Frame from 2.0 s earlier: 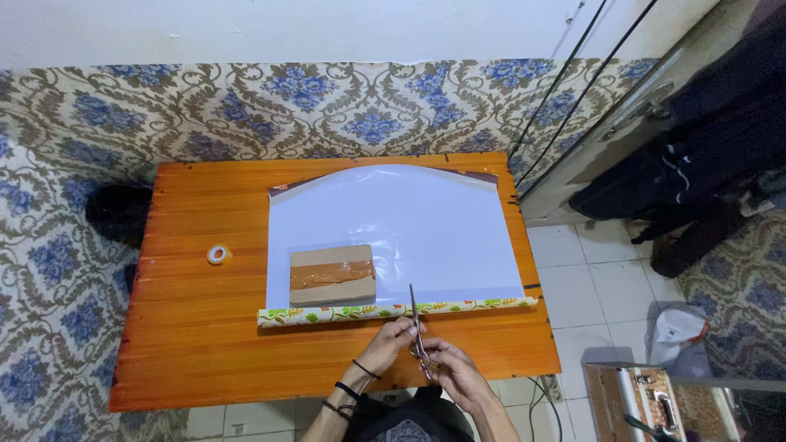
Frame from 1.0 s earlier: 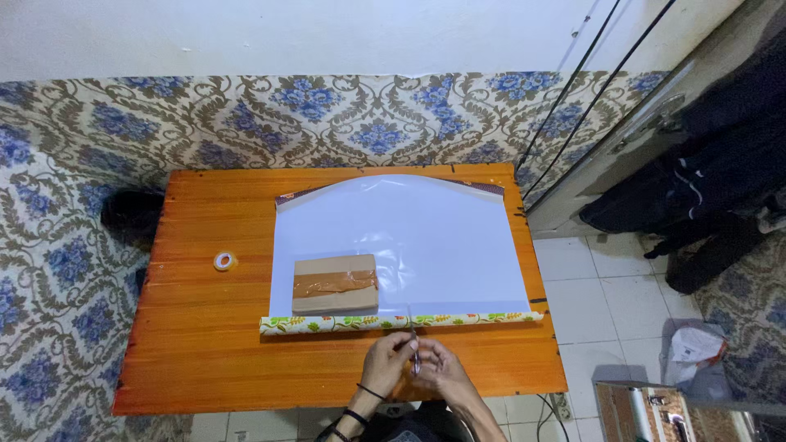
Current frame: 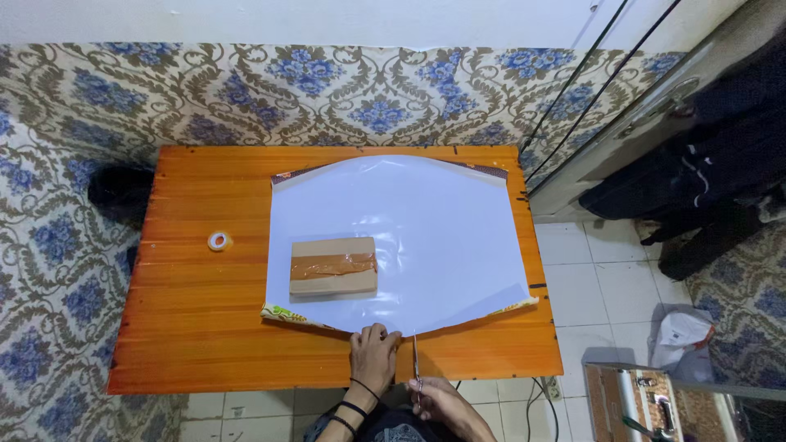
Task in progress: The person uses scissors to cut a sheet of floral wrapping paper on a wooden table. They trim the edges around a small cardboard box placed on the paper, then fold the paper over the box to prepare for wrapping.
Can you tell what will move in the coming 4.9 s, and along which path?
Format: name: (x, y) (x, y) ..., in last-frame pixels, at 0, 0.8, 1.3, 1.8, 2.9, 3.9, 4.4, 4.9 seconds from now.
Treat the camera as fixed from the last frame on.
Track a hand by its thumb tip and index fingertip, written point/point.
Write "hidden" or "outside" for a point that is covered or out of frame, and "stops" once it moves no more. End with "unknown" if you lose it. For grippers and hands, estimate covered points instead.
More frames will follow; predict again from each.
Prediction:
metal scissors: (416, 368) (413, 363) (415, 361) (416, 359) (415, 358) (413, 353) stops
left hand: (391, 348)/(398, 336) (404, 353)/(403, 332) (407, 353)/(402, 332) (405, 354)/(402, 332) (402, 336)/(405, 348) stops
right hand: (413, 381)/(410, 392) (409, 370)/(404, 378) (410, 370)/(405, 379) (409, 371)/(406, 379) (408, 374)/(402, 378) (407, 368)/(401, 371) (407, 366)/(401, 369) (406, 359)/(401, 366)

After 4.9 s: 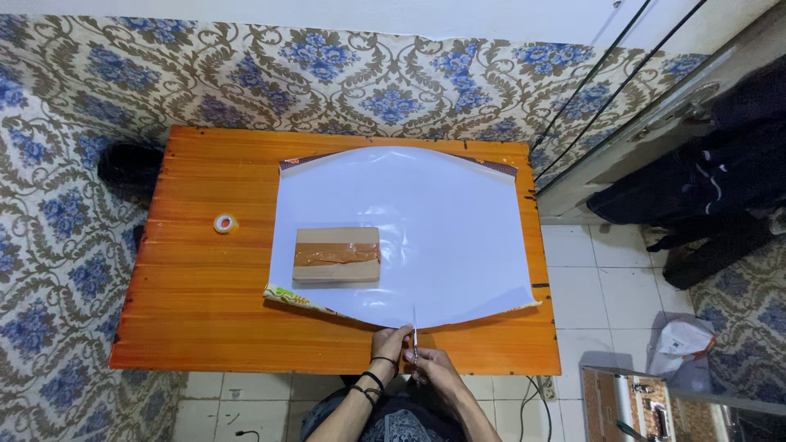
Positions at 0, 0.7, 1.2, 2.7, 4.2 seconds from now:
metal scissors: (415, 341) (415, 335) (414, 334) (412, 329) (414, 325)
right hand: (407, 352)/(402, 359) (408, 347)/(404, 353) (406, 343)/(402, 352) (405, 338)/(406, 348) (407, 334)/(413, 338)

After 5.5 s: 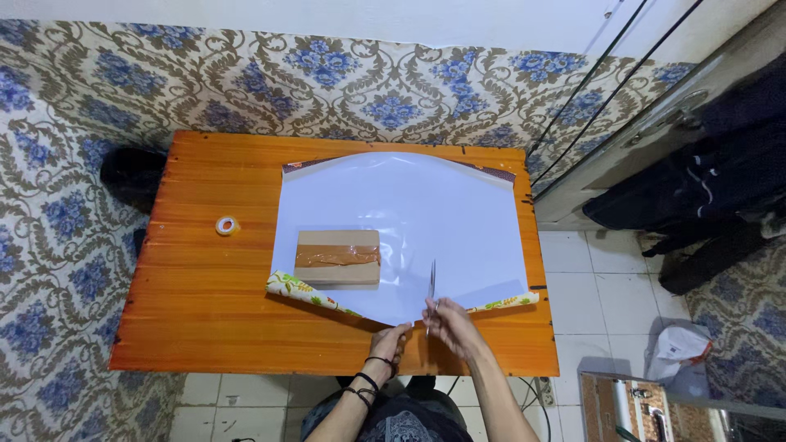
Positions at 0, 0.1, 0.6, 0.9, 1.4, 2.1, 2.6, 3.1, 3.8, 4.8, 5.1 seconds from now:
metal scissors: (432, 295) (432, 281) (430, 301) (423, 315) (416, 323) (414, 311) (413, 304) stops
right hand: (431, 301)/(432, 305) (430, 286)/(431, 290) (425, 308)/(429, 313) (422, 318)/(423, 325) (416, 322)/(417, 332) (410, 312)/(414, 322) (409, 307)/(412, 315) (410, 307)/(417, 313) stops

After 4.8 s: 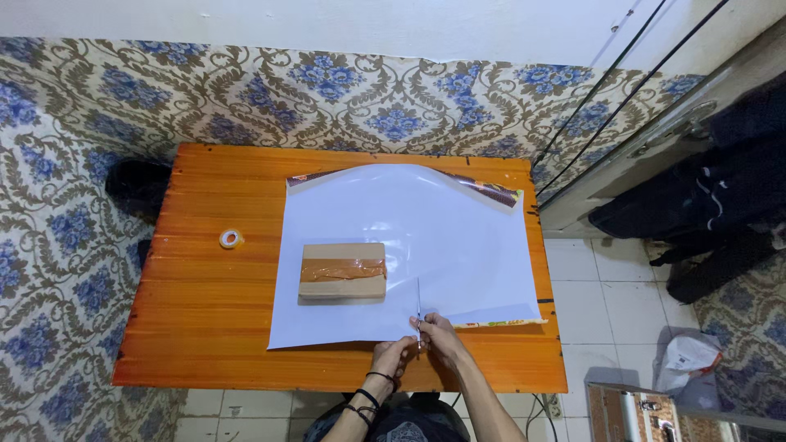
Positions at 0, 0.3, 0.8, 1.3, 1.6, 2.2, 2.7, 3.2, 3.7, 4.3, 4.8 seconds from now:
metal scissors: (419, 313) (419, 313) (419, 311) (419, 311) (420, 310) (420, 308) (420, 307) (418, 303) (418, 298) stops
right hand: (413, 318)/(421, 325) (412, 319)/(422, 324) (411, 315)/(421, 321) (412, 315)/(422, 321) (411, 314)/(422, 320) (412, 313)/(423, 317) (412, 311)/(422, 317) (411, 308)/(421, 314) (410, 304)/(420, 309) stops

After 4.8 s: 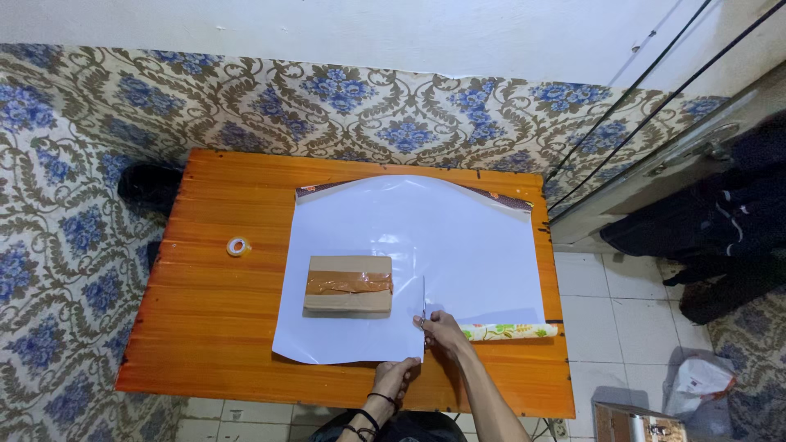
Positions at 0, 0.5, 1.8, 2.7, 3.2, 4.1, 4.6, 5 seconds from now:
metal scissors: (425, 311) (424, 308) (427, 301) (426, 297) (425, 297) (426, 291) stops
right hand: (415, 318)/(424, 323) (415, 312)/(425, 319) (417, 307)/(428, 314) (417, 303)/(428, 308) (417, 303)/(428, 308) (419, 293)/(426, 305) (422, 293)/(427, 301) (422, 291)/(427, 297)

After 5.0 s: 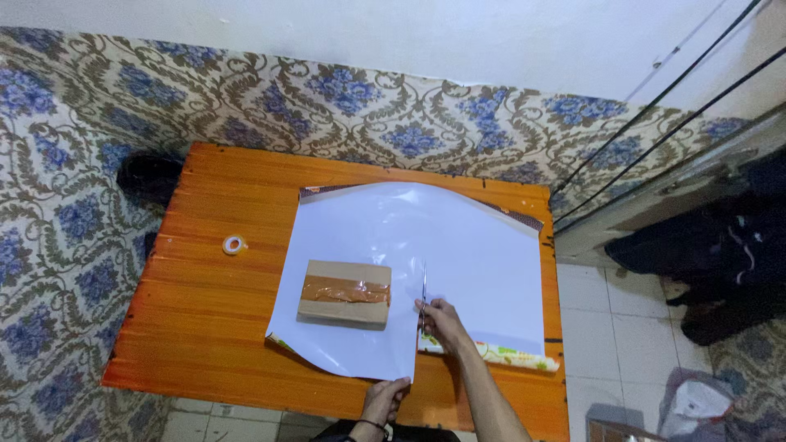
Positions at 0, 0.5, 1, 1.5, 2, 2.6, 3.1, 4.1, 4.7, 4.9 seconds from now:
left hand: (407, 379)/(396, 396) (410, 376)/(400, 390) (408, 378)/(399, 390) (412, 379)/(405, 392) (421, 345)/(414, 339) (417, 362)/(410, 313) (418, 367)/(413, 318) stops

